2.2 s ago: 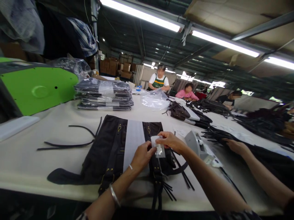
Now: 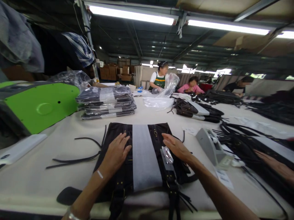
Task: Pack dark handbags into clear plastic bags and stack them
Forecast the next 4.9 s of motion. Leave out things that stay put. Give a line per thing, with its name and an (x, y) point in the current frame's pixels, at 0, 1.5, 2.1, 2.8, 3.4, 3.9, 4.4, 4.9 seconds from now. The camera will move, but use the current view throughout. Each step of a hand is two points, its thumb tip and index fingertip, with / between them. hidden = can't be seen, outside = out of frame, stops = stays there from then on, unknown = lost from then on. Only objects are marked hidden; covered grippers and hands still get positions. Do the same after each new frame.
left hand: (131, 146)/(131, 138) (177, 181)/(177, 166) (173, 168)/(173, 160) (128, 125)/(128, 119) (159, 114)/(159, 112) (153, 107)/(154, 108) unknown
right hand: (165, 143)/(161, 136) (145, 134)/(144, 135) (149, 127)/(149, 123) (146, 128)/(148, 124) (146, 132)/(147, 125) (145, 130)/(147, 125) (204, 123)/(205, 131) (170, 131)/(169, 132)

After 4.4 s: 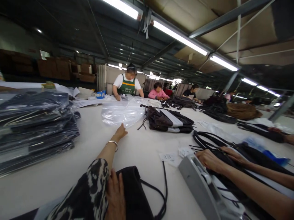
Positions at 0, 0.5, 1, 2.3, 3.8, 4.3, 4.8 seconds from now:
clear plastic bag: (122, 114) (123, 114) (122, 114) (133, 112) hidden hidden hidden
right hand: (193, 155)/(195, 169) (144, 180)/(142, 175) (90, 214)/(92, 193) (89, 201)/(96, 180) unknown

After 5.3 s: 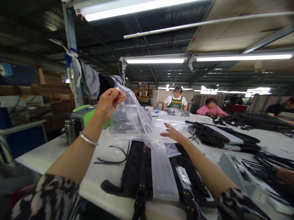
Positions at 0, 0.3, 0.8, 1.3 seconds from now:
clear plastic bag: (137, 122) (143, 131) (140, 127) (157, 100)
left hand: (121, 90)/(118, 93) (129, 95)/(127, 98) (130, 89)/(128, 95) (132, 113)/(125, 98)
right hand: (160, 133)/(163, 122) (148, 122)/(149, 108) (138, 124)/(138, 122) (195, 48)/(201, 52)

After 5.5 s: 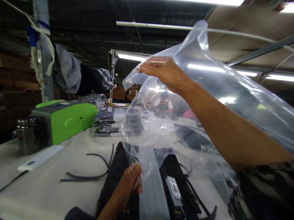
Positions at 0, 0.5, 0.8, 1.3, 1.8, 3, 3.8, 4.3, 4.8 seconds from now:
clear plastic bag: (177, 116) (157, 142) (158, 141) (160, 151) (150, 153) (155, 159) (163, 156) (161, 159) (165, 93)
left hand: (141, 166)/(142, 178) (115, 159)/(117, 157) unknown
right hand: (142, 66)/(137, 69) (140, 113)/(141, 109) (127, 148)/(127, 145) (154, 157)/(152, 157) (152, 160)/(150, 163) (176, 164)/(170, 163) (208, 175)/(203, 168) (219, 188)/(218, 186) (215, 95)/(211, 102)

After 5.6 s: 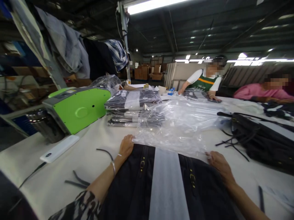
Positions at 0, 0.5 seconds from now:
right hand: (207, 154)/(208, 161) (201, 149)/(201, 156)

